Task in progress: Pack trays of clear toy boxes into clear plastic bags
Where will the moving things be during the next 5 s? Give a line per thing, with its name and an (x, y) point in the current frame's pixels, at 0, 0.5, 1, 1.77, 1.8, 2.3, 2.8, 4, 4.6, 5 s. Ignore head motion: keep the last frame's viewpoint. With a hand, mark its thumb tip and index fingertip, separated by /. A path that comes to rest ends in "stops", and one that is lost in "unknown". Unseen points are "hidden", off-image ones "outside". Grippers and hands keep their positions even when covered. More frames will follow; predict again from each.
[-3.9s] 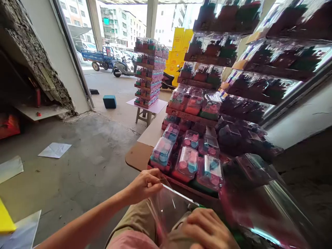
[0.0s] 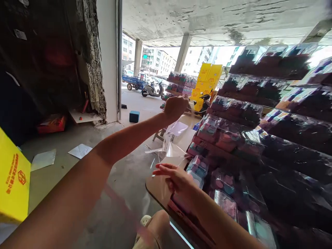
clear plastic bag: (156, 163) (234, 140) (239, 200) (230, 213) (231, 214) (234, 219) (227, 219) (227, 219) (228, 226) (222, 222)
green toy box with clear lid: outside outside outside outside outside outside hidden (253, 175) stops
right hand: (158, 165)/(157, 165) (243, 137)/(239, 137) (251, 180)/(247, 177) (277, 204)/(271, 191) (277, 205)/(271, 193) (274, 216)/(273, 208) unknown

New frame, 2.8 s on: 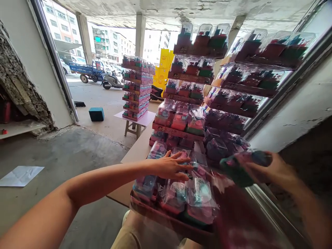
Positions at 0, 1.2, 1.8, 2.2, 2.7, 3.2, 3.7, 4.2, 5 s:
clear plastic bag: (182, 190) (179, 192) (176, 200) (174, 198) (175, 190) (174, 189) (175, 188) (174, 189) (175, 186)
left hand: (189, 181)/(195, 168) (133, 188)/(132, 182) (135, 201)/(131, 210) (136, 205)/(133, 209) (135, 202)/(134, 201) (134, 202)/(134, 200) (134, 202)/(136, 196) (135, 202)/(135, 200) (136, 199)/(135, 200)

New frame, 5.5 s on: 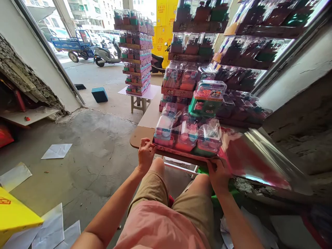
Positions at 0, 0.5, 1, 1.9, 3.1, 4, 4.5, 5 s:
clear plastic bag: (188, 135) (188, 134) (189, 133) (189, 134) (176, 131) (168, 136) (184, 138) (188, 131)
cardboard tray of clear toy boxes: (188, 133) (188, 133) (189, 132) (189, 133) (176, 131) (167, 138) (181, 138) (186, 131)
left hand: (155, 146)/(155, 148) (154, 145)/(153, 141) (155, 144)/(154, 145) (160, 146)/(155, 146) (176, 165)/(162, 150) unknown
right hand: (207, 160)/(209, 162) (207, 160)/(214, 157) unknown

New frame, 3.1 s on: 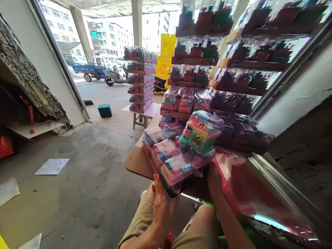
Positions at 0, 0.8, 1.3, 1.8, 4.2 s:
clear plastic bag: (174, 154) (165, 159) (181, 163) (186, 155) (186, 157)
cardboard tray of clear toy boxes: (174, 154) (165, 160) (180, 163) (185, 155) (183, 154)
right hand: (213, 162)/(206, 162) (206, 135)/(198, 138) unknown

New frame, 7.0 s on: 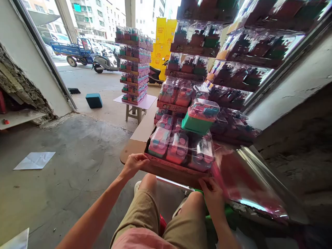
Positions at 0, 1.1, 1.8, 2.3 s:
right hand: (200, 178)/(199, 180) (198, 173)/(197, 176) (198, 172)/(199, 178) (203, 172)/(205, 179)

